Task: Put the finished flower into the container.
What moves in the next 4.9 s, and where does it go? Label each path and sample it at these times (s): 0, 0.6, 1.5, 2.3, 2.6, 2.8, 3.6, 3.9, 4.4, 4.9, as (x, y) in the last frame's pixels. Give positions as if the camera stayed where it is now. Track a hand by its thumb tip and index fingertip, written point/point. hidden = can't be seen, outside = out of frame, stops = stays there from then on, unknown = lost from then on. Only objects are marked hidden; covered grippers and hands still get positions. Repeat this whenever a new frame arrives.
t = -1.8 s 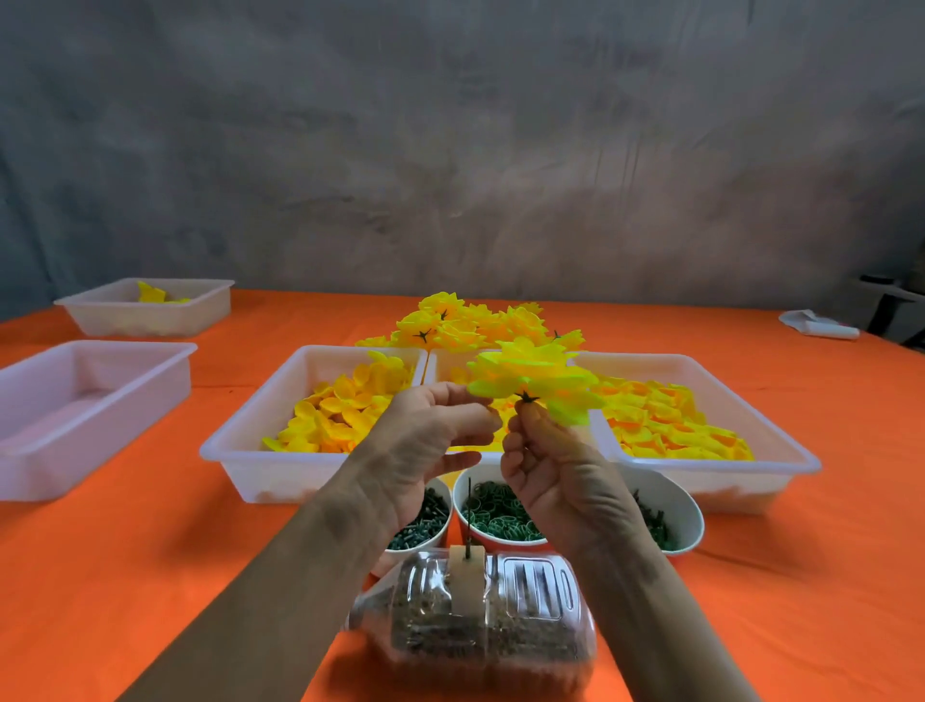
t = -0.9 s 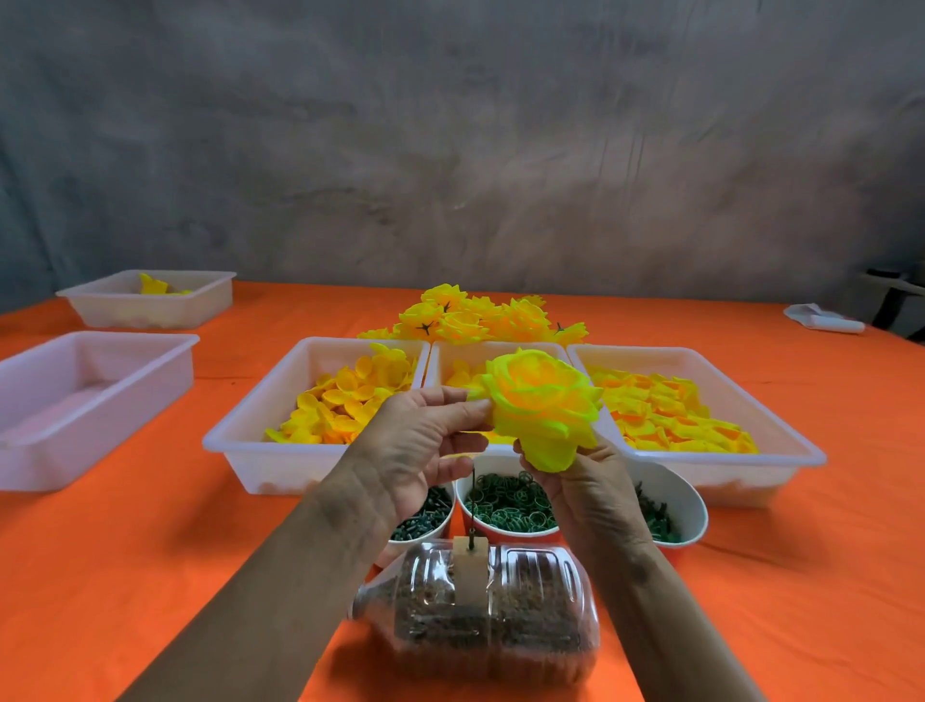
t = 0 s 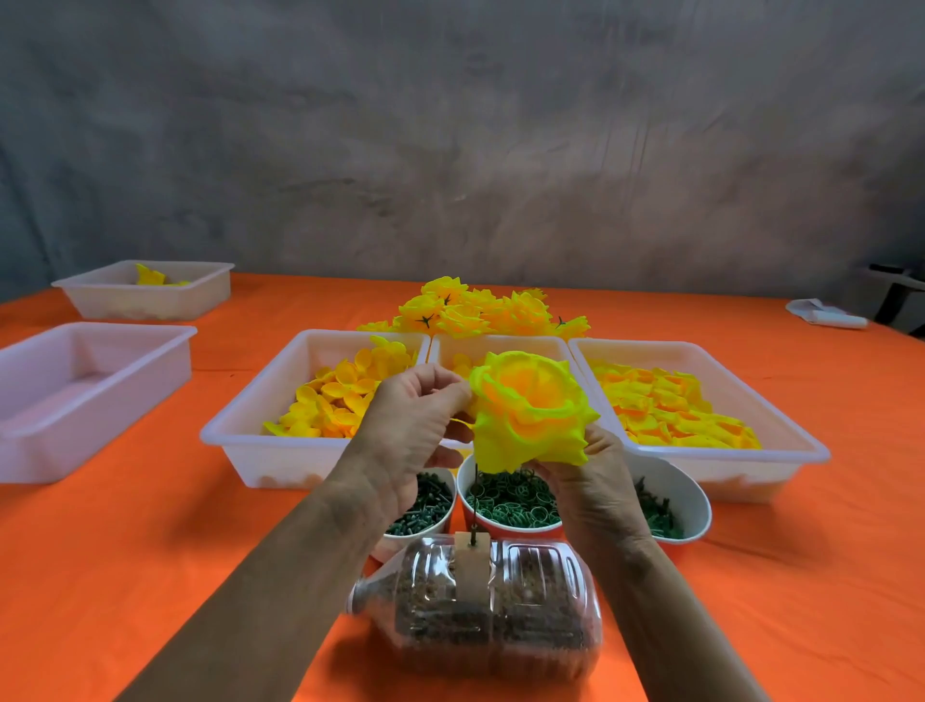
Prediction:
yellow artificial rose: (529, 410) (531, 400) (484, 362) (399, 290) (377, 277) (306, 314) stops
small yellow fabric petal piece: hidden hidden hidden hidden hidden hidden hidden hidden (374, 376) (381, 351)
left hand: (476, 389)/(474, 390) (486, 404)/(476, 382) (445, 356)/(445, 359) (399, 344)/(412, 350) (378, 349)/(393, 351) (375, 349)/(387, 350) (368, 404)/(362, 390) (371, 407)/(358, 396) (369, 372)/(364, 368) (373, 340)/(370, 343)
right hand: (506, 440)/(513, 411) (514, 434)/(515, 407) (487, 398)/(492, 393) (391, 322)/(396, 317) (378, 308)/(381, 303) (387, 310)/(381, 309) (391, 365)/(387, 369) (399, 360)/(393, 361) (392, 356)/(394, 355) (396, 352)/(395, 352)

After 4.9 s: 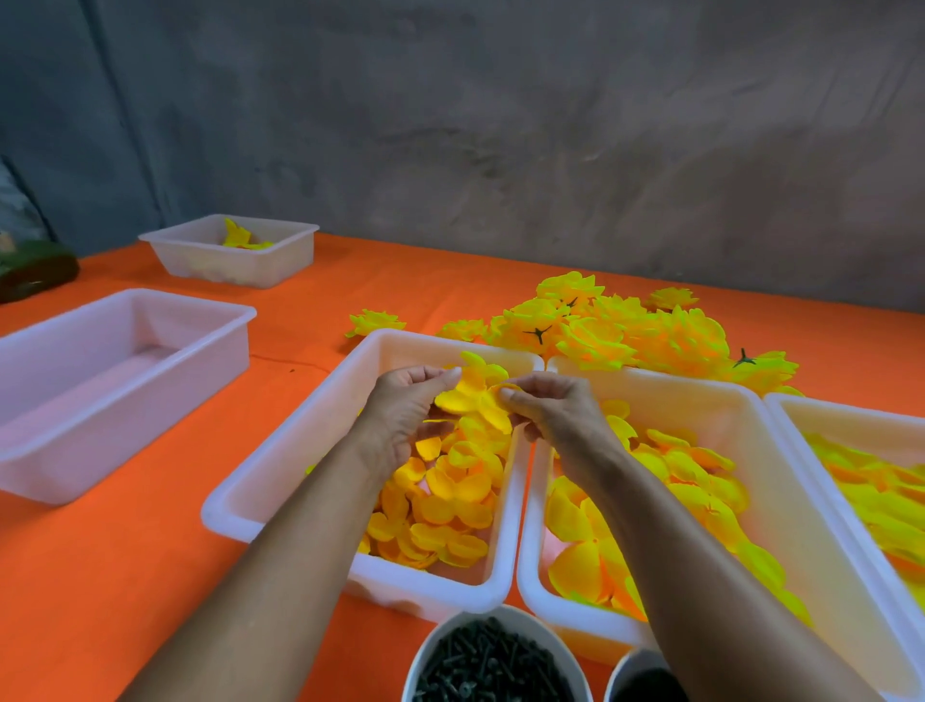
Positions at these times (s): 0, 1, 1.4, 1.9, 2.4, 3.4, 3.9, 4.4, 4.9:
left hand: (466, 371)/(460, 377) (481, 380)/(476, 379) (484, 386)/(469, 390) (492, 380)/(489, 377) (490, 388)/(478, 399) (480, 380)/(482, 378) (489, 386)/(486, 385) (473, 372)/(463, 375) (475, 367)/(459, 355)
right hand: (497, 395)/(497, 396) (497, 395)/(494, 403) (494, 381)/(492, 397) (501, 374)/(501, 401) (484, 392)/(491, 412) (489, 384)/(493, 386) (505, 374)/(497, 382) (484, 387)/(478, 401) (488, 393)/(506, 408)

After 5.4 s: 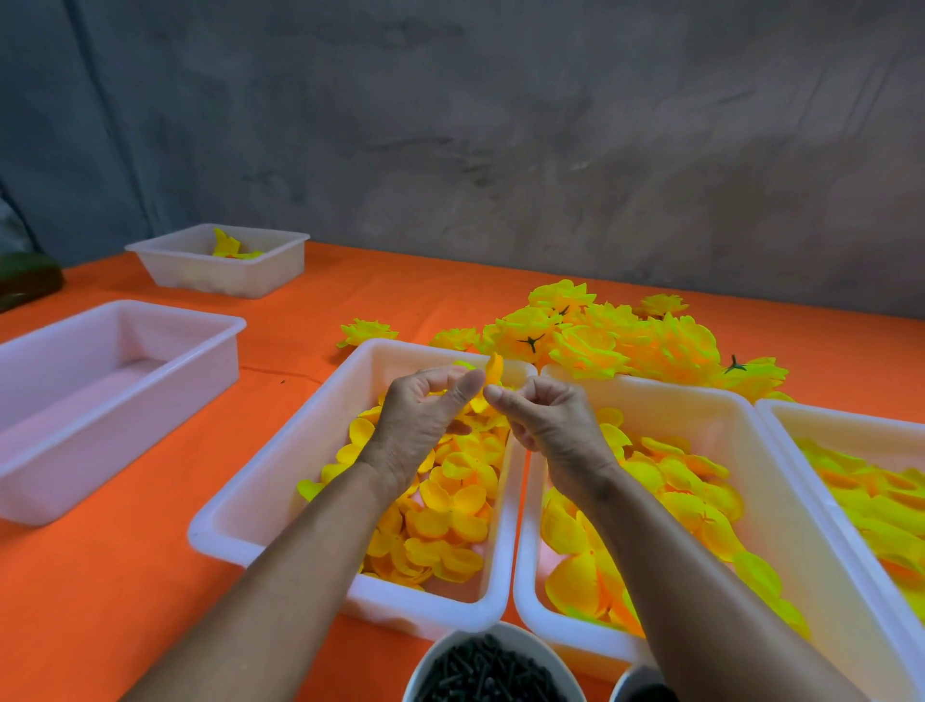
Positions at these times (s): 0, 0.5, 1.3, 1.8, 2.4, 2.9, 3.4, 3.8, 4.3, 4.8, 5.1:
small yellow fabric petal piece: (484, 385) (481, 395) (478, 401) (464, 395) (473, 394) (473, 399) (475, 450) (464, 502) hidden hidden hidden
medium yellow fabric petal piece: hidden hidden hidden hidden hidden hidden hidden (644, 557) (645, 562) (680, 503) (692, 495)
left hand: (483, 373)/(487, 378) (489, 381)/(498, 398) (498, 400)/(474, 421) (445, 375)/(451, 382) (426, 409)/(434, 380) (461, 393)/(463, 393) (458, 432)/(453, 438) (432, 485)/(452, 488) (558, 419)/(551, 402) (653, 455)/(644, 457) (670, 461)/(656, 451)
right hand: (484, 388)/(524, 414) (497, 374)/(504, 405) (477, 415)/(504, 411) (478, 417)/(482, 399) (488, 392)/(487, 410) (485, 404)/(486, 402) (517, 379)/(516, 388) (671, 441)/(669, 443) (644, 562)/(646, 536) (657, 464)/(685, 468) (662, 449)/(685, 460)

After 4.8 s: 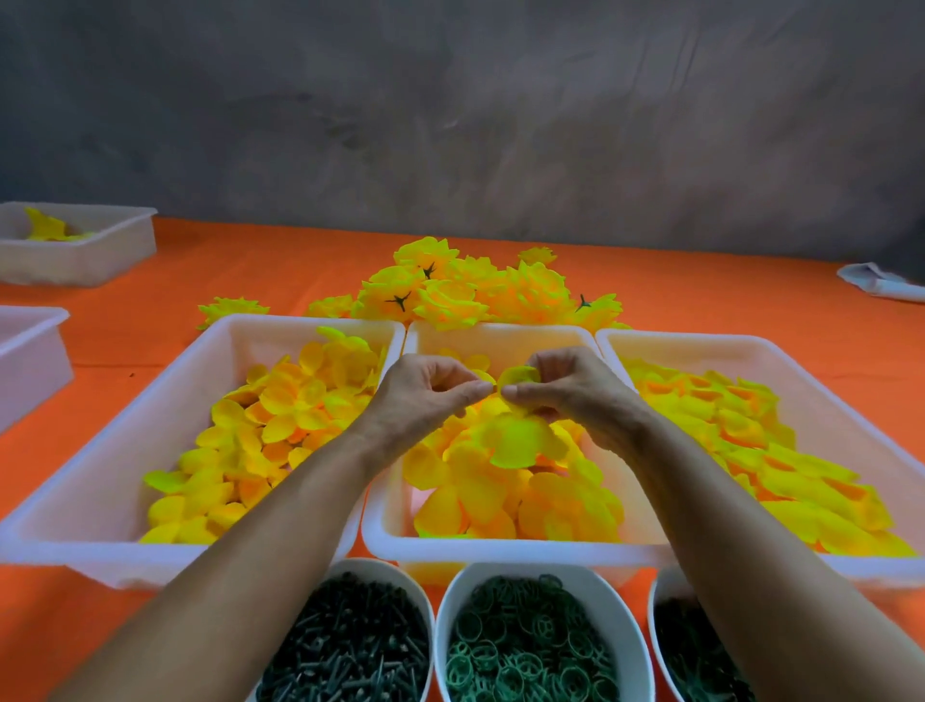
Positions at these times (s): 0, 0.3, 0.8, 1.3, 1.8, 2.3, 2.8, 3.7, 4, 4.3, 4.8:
medium yellow fabric petal piece: (517, 424) (526, 415) (482, 414) (464, 389) (447, 384) (457, 390) (462, 395) (493, 398) (516, 478) stops
yellow fabric petal layer with rounded lobes: hidden hidden hidden (469, 480) (460, 487) (503, 399) (515, 365) (541, 322) (528, 329) (494, 362) (488, 362)
left hand: (493, 385)/(486, 389) (501, 388)/(496, 382) (488, 403)/(492, 391) (463, 363)/(470, 357) (454, 351)/(455, 354) (459, 363)/(462, 354) (476, 371)/(484, 358) (485, 384)/(493, 373) (492, 378)/(495, 387) (495, 384)/(484, 357) (494, 399)/(488, 371)
right hand: (499, 394)/(520, 392) (502, 380)/(520, 386) (506, 361)/(505, 391) (482, 436)/(500, 404) (457, 481)/(452, 444) (512, 383)/(514, 367) (530, 355)/(531, 344) (563, 333)/(567, 320) (548, 341)/(556, 325) (508, 363)/(516, 345) (498, 374)/(495, 365)

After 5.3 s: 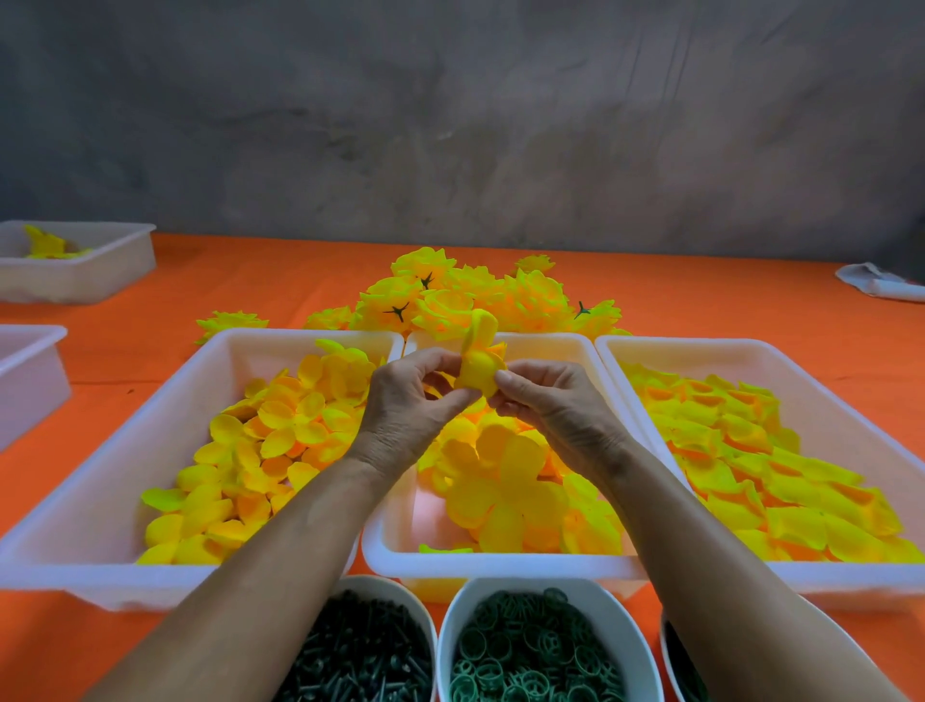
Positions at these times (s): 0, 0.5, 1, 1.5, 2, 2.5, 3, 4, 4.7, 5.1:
yellow fabric petal layer with rounded lobes: (481, 355) (482, 358) (489, 354) (490, 368) (519, 352) (520, 346) (543, 368) (505, 428) (553, 475) (553, 475)
yellow-orange fabric petal layer: hidden hidden hidden (458, 368) (446, 364) (447, 353) (431, 344) hidden hidden hidden
left hand: (484, 386)/(476, 366) (502, 401)/(487, 377) (492, 399)/(490, 364) (453, 364)/(457, 368) (421, 363)/(429, 368) (421, 351)/(422, 343) (392, 357)/(388, 354) (459, 356)/(462, 359) (509, 465)/(509, 432) (552, 412)/(540, 389)
right hand: (494, 374)/(481, 381) (485, 388)/(489, 403) (496, 375)/(508, 391) (504, 365)/(511, 368) (531, 354)/(539, 347) (535, 343)/(525, 343) (555, 330)/(554, 353) (499, 392)/(504, 395) (532, 421)/(544, 417) (722, 397)/(735, 394)

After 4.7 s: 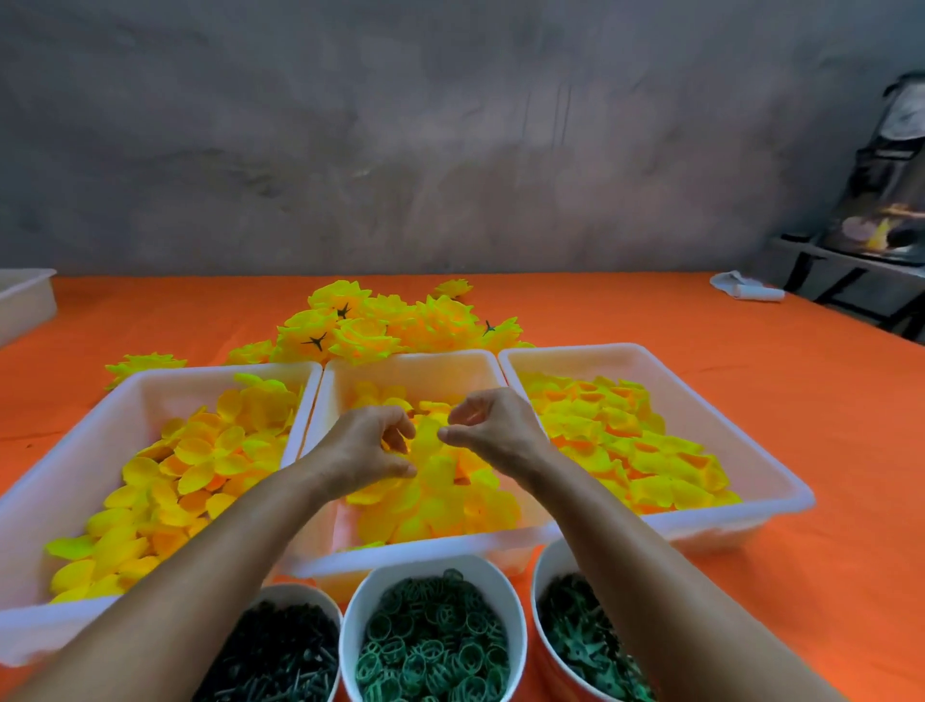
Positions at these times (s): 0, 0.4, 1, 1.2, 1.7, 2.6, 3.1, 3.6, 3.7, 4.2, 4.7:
large yellow petal piece with curled edges: hidden hidden hidden hidden (559, 354) (526, 384) (525, 380) (520, 367) stops
left hand: (417, 470)/(415, 441) (447, 419)/(437, 400) (543, 393)/(538, 394) (533, 396)/(527, 398) (523, 375)/(511, 364) (509, 373)/(505, 386) (522, 369)/(508, 380) (511, 375)/(501, 356) (516, 372)/(506, 351) (540, 374)/(521, 374) (516, 357)/(513, 373)
right hand: (432, 429)/(444, 424) (584, 392)/(590, 389) (577, 430)/(562, 412) (580, 423)/(572, 418) (590, 358)/(588, 360) (539, 377)/(554, 386) (537, 383)/(551, 393) (543, 378)/(536, 382) (547, 378)/(547, 383) (531, 389)/(552, 391) (534, 383)/(555, 388)

